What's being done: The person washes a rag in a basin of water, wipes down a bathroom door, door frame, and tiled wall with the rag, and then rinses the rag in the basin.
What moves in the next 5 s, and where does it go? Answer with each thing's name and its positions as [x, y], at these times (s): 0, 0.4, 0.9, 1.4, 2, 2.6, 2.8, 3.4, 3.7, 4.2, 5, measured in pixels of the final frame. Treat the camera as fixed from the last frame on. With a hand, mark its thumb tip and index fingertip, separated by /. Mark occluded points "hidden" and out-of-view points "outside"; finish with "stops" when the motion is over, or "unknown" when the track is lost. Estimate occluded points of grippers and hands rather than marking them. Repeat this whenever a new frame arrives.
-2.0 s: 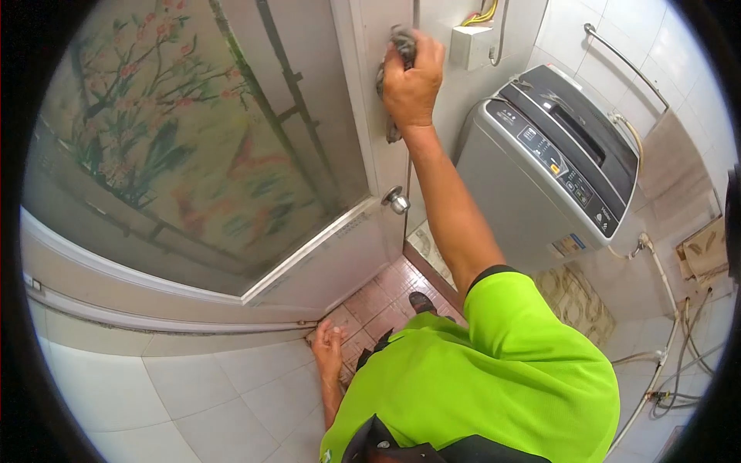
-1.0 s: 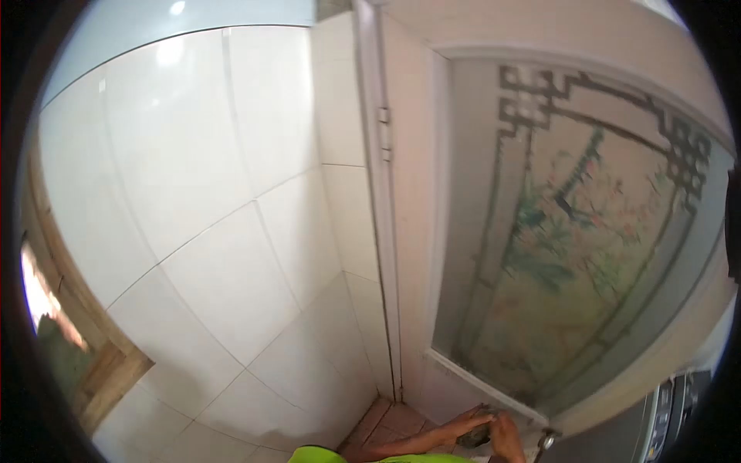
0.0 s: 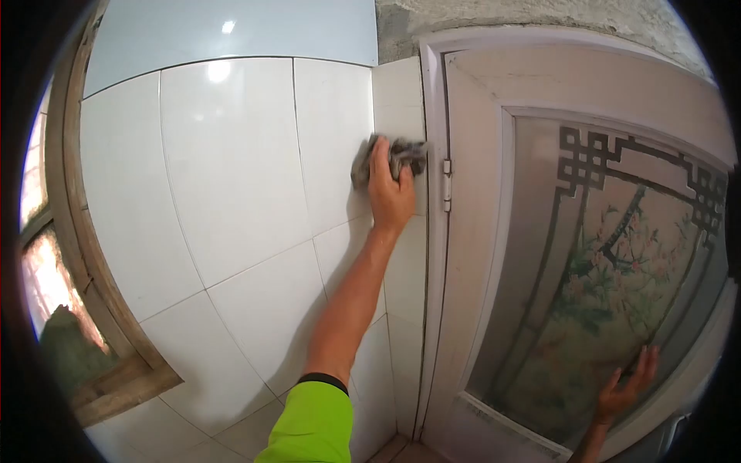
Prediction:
gray cleaning rag: [394, 159] [407, 47] [425, 153] [425, 116] [571, 38] [447, 56] [521, 47] hidden hidden hidden hidden
door with floral glass panel: [577, 341] [588, 323] [586, 324] [586, 324] [586, 324] [586, 324] [586, 324] [586, 324] [586, 324] [586, 324] [561, 331]
left hand: [404, 164]/[385, 137] [426, 51]/[412, 31] [438, 167]/[439, 162] [426, 112]/[418, 107] [583, 47]/[582, 42] [450, 54]/[445, 54] [524, 48]/[520, 46] unknown
right hand: [629, 368]/[647, 349] [623, 341]/[644, 322] [623, 340]/[642, 320] [622, 344]/[643, 324] [620, 345]/[641, 323] [621, 347]/[645, 325] [620, 348]/[643, 326] [622, 353]/[637, 330] [626, 356]/[639, 333] [691, 350]/[711, 329] unknown

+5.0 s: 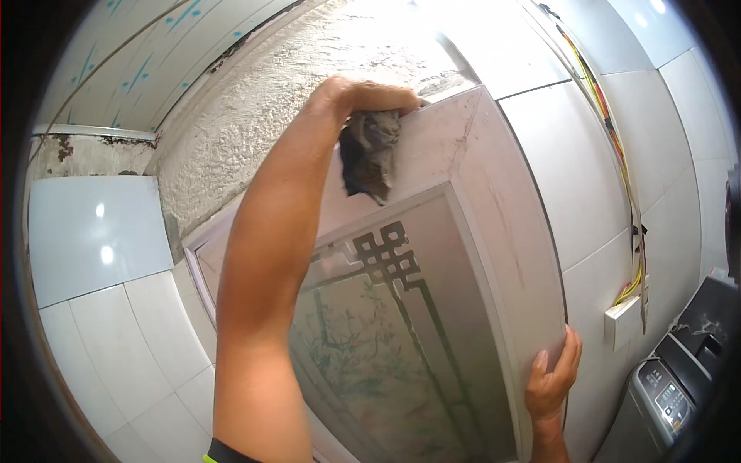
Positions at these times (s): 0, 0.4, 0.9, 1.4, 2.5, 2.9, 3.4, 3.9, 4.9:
gray cleaning rag: [370, 148] [406, 143] [263, 292] [65, 290] [166, 198] [171, 239] [164, 257] [168, 260] [161, 192]
door with floral glass panel: [376, 405] [390, 404] [425, 369] stops
left hand: [416, 106]/[404, 117] [436, 100]/[435, 104] [254, 276]/[246, 271] [70, 279]/[60, 267] [163, 183]/[163, 173] [173, 230]/[170, 219] [158, 243]/[159, 228] [170, 268]/[169, 254] [160, 193]/[161, 183]
right hand: [545, 356]/[568, 328] [543, 354]/[565, 327] [514, 354]/[533, 330] [457, 379]/[488, 353] [448, 356]/[472, 334] [467, 359]/[490, 342] [469, 359]/[493, 342] stops

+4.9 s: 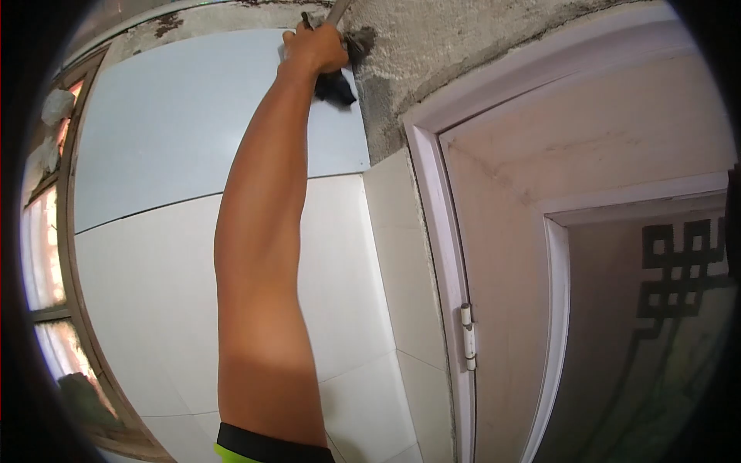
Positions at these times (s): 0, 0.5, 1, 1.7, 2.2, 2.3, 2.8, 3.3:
gray cleaning rag: [338, 56] [337, 39] [348, 110] [362, 295] outside outside outside [317, 462]
left hand: [334, 55]/[337, 45] [327, 40]/[337, 25] [334, 109]/[347, 94] [359, 311]/[365, 287] outside outside unknown

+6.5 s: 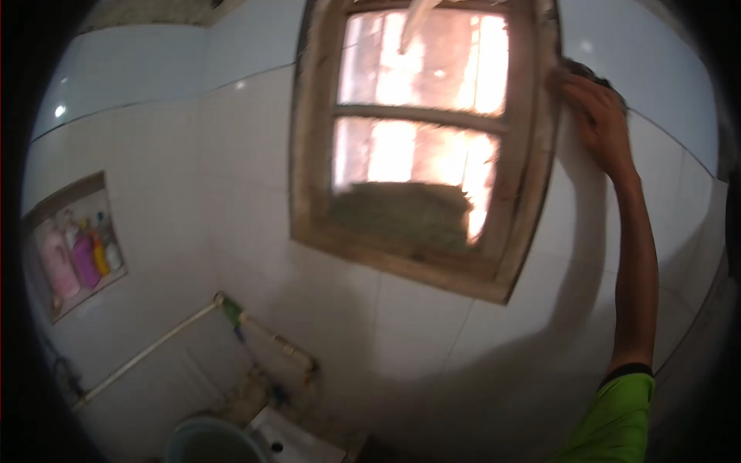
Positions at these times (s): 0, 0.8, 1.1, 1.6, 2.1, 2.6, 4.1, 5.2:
gray cleaning rag: [596, 86] [503, 341] [467, 352] [398, 374] [393, 375] [369, 396] [204, 461] outside
right hand: [588, 125]/[574, 99] [487, 358]/[480, 346] [451, 370]/[441, 359] [391, 389]/[382, 382] [389, 389]/[378, 383] [364, 387]/[357, 381] [203, 449]/[202, 449] [237, 453]/[239, 450]

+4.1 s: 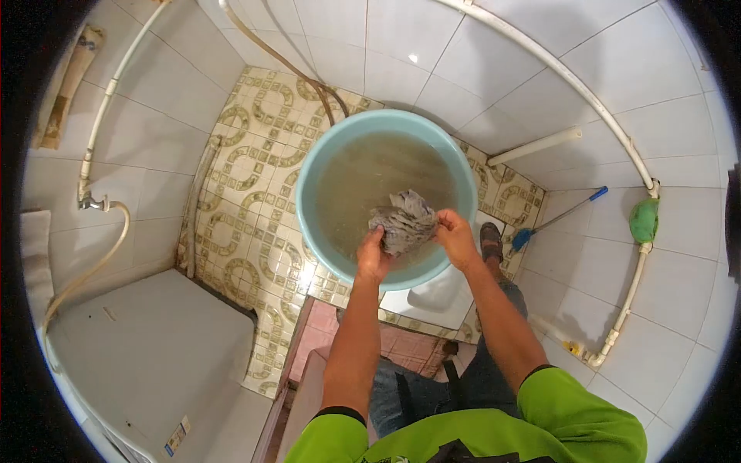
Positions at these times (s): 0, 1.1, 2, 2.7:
gray cleaning rag: [405, 223] [387, 227] [402, 222] [369, 243]
left hand: [379, 226]/[383, 224] [347, 239]/[347, 237] [380, 214]/[387, 216] [353, 226]/[368, 226]
right hand: [435, 226]/[433, 220] [431, 222]/[434, 219] [408, 202]/[415, 202] [370, 245]/[377, 250]

